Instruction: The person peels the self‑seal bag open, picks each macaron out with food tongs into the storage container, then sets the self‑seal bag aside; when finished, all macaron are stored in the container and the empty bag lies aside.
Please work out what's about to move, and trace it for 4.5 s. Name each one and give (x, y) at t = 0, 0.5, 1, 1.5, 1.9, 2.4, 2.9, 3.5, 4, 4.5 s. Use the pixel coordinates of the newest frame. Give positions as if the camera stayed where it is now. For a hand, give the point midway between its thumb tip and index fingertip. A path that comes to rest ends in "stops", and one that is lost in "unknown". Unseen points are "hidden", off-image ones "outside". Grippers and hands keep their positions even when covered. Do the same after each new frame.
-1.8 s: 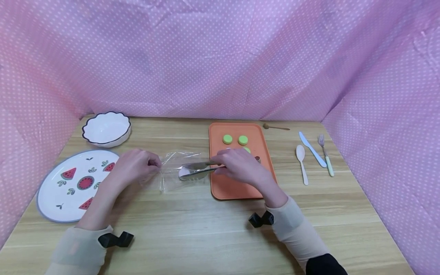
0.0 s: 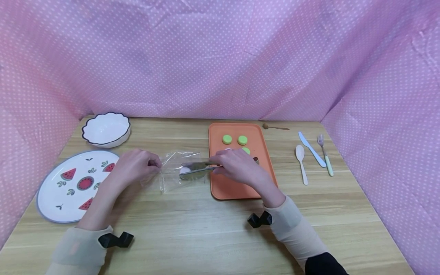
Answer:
metal food tongs: (214, 166) (214, 166) (235, 157) (278, 157) (284, 162) (281, 165) stops
pale pink macaron: (185, 172) (185, 171) (204, 159) (245, 154) (251, 161) (249, 166) stops
right hand: (212, 173) (212, 174) (229, 162) (274, 160) (280, 166) (277, 169) stops

